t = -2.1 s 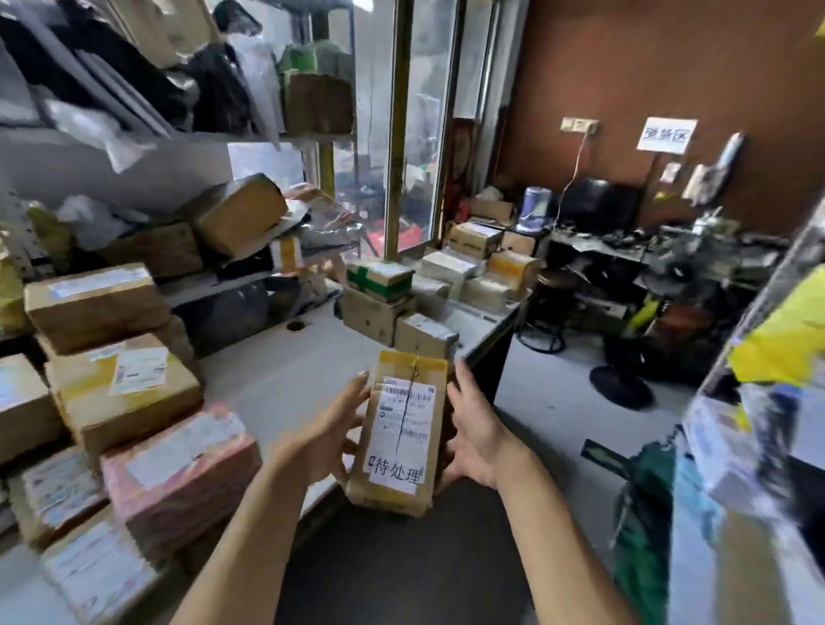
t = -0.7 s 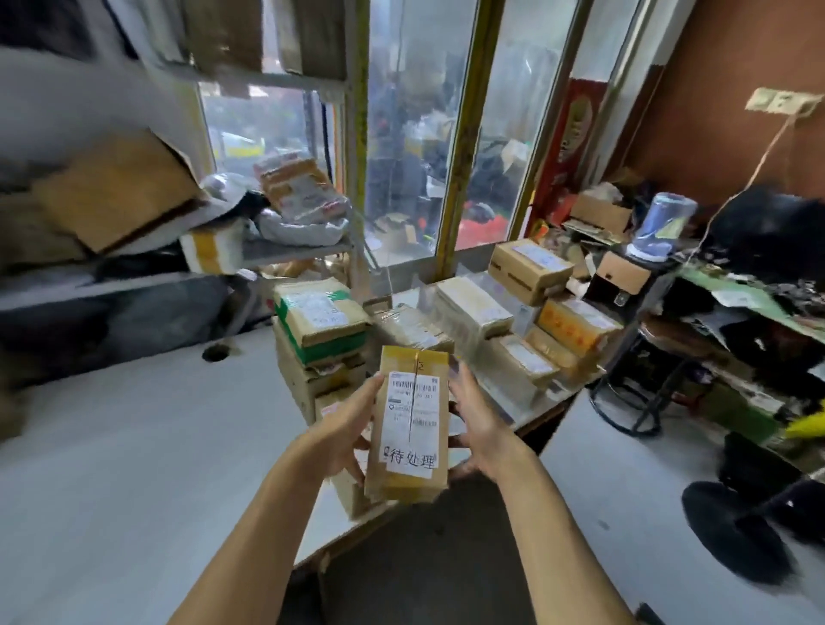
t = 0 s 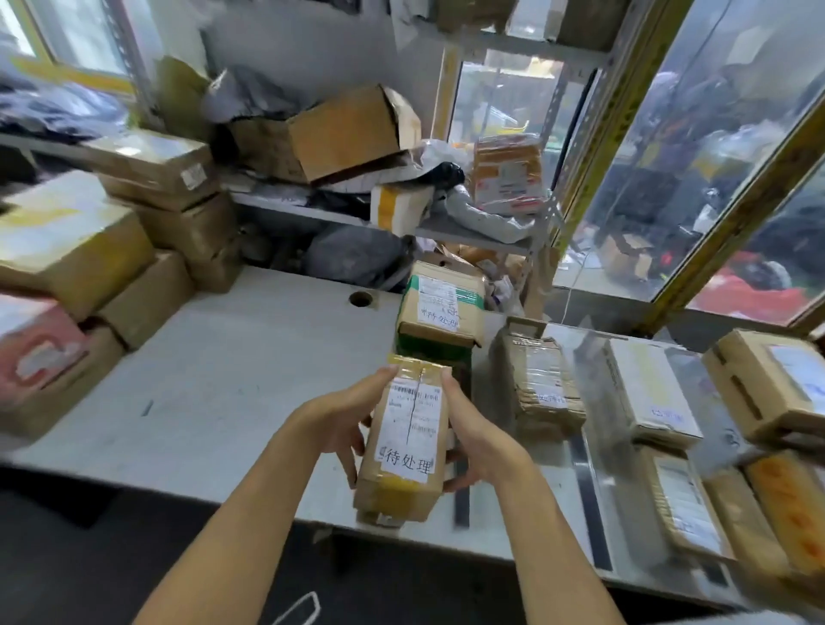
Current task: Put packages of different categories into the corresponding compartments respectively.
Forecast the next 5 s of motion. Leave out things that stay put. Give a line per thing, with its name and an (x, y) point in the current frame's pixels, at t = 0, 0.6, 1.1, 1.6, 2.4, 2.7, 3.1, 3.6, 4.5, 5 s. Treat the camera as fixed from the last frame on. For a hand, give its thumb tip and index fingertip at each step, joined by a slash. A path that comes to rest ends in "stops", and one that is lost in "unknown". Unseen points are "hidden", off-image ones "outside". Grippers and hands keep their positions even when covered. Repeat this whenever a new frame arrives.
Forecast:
long yellow-taped box labeled 待处理: (405, 438) (406, 432) (404, 430) (403, 431) (432, 428) (466, 442) (451, 469) (453, 484) stops
left hand: (409, 362)/(405, 400) (421, 362)/(409, 387) (415, 359)/(402, 387) (415, 360)/(400, 384) (439, 359)/(430, 386) (475, 379)/(468, 407) (452, 401)/(442, 429) (343, 382)/(324, 376) outside outside
right hand: (444, 371)/(417, 411) (451, 368)/(432, 400) (448, 369)/(432, 399) (448, 370)/(432, 398) (474, 369)/(456, 398) (516, 386)/(492, 412) (488, 414)/(492, 430) (400, 377)/(417, 357) outside outside

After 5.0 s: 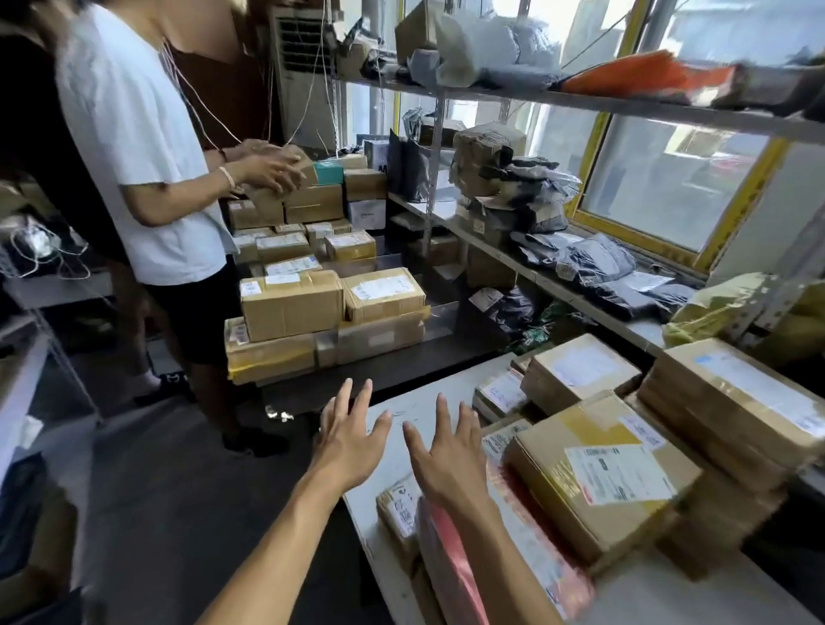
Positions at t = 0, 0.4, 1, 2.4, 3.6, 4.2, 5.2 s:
small red-and-white taped box labeled 已完成: (501, 394) (501, 394) (501, 394) (431, 368) outside hidden hidden
left hand: (386, 408)/(368, 377) (410, 346)/(407, 329) (467, 336)/(474, 337) (442, 308)/(446, 357) outside unknown
right hand: (410, 419)/(443, 390) (428, 361)/(464, 358) (485, 362)/(514, 373) (471, 349)/(431, 348) unknown

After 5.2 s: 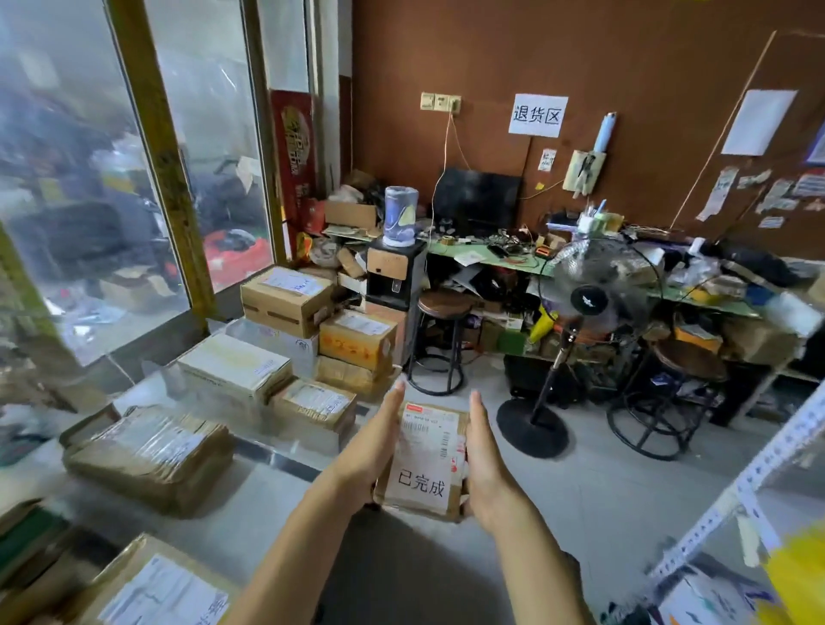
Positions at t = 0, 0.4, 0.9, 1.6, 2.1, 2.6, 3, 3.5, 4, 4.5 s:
small red-and-white taped box labeled 已完成: (425, 459) (369, 326) (260, 290) (224, 320) hidden hidden hidden hidden hidden hidden
left hand: (399, 382)/(430, 422) (329, 302)/(361, 320) (212, 280)/(244, 289) (180, 306)/(218, 315) (109, 407)/(42, 447) unknown
right hand: (473, 403)/(415, 436) (377, 291)/(352, 325) (249, 269)/(236, 296) (202, 300)/(215, 315) (110, 412)/(72, 387) outside unknown

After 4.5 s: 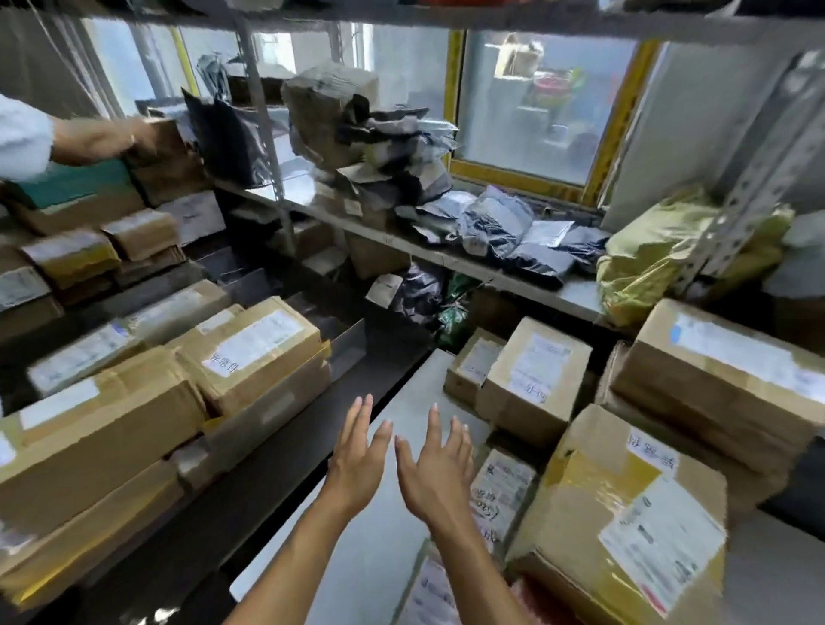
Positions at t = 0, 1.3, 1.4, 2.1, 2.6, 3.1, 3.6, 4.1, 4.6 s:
small brown box labeled 已完成: (474, 366) (410, 408) (409, 407) (399, 402) outside hidden hidden hidden hidden
left hand: (389, 414)/(371, 390) (398, 346)/(405, 355) (395, 343)/(408, 363) (385, 328)/(411, 357) outside unknown
right hand: (405, 430)/(439, 403) (424, 386)/(445, 401) (447, 382)/(422, 392) (462, 395)/(430, 387) outside unknown

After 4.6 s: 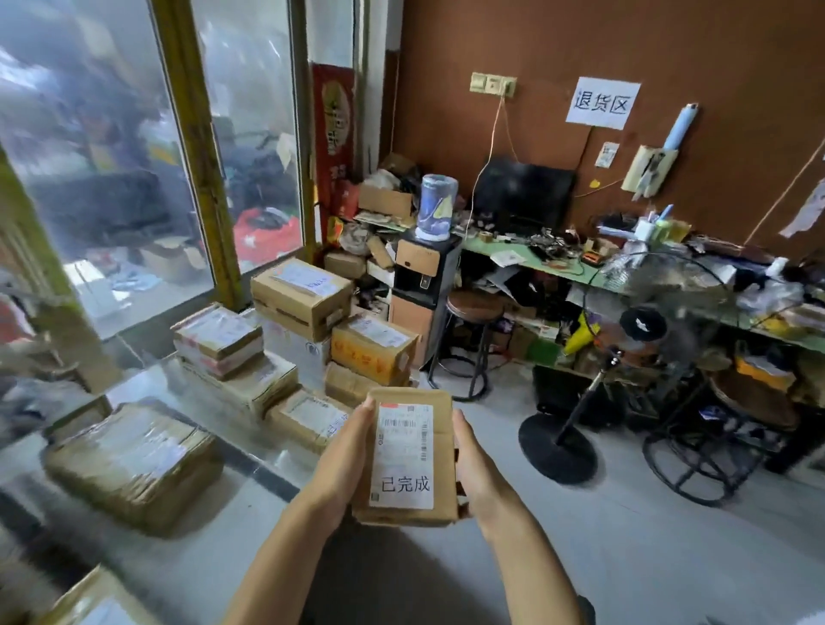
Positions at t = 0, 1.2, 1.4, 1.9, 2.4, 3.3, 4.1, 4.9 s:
small brown box labeled 已完成: (406, 456) (313, 404) stops
left hand: (368, 402)/(398, 420) (276, 365)/(300, 364) (270, 373)/(271, 373) outside unknown
right hand: (463, 416)/(423, 431) (309, 340)/(294, 377) (307, 346)/(297, 339) outside unknown

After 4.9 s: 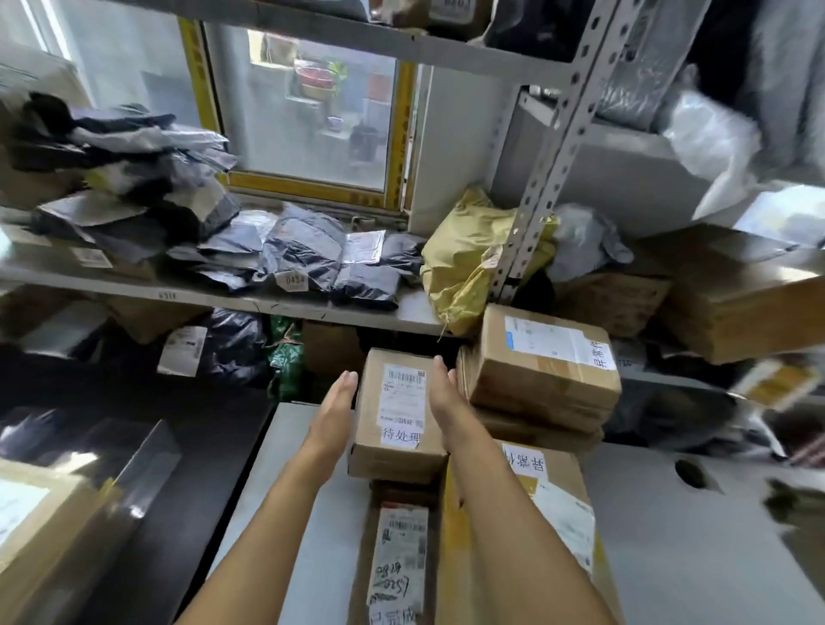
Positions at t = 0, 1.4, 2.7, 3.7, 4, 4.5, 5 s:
plain brown box labeled 待处理: (400, 415) outside outside outside outside outside hidden
left hand: (353, 374)/(348, 371) (497, 548)/(516, 476) outside outside outside outside outside
right hand: (434, 348)/(449, 368) outside/(661, 503) outside outside outside outside outside

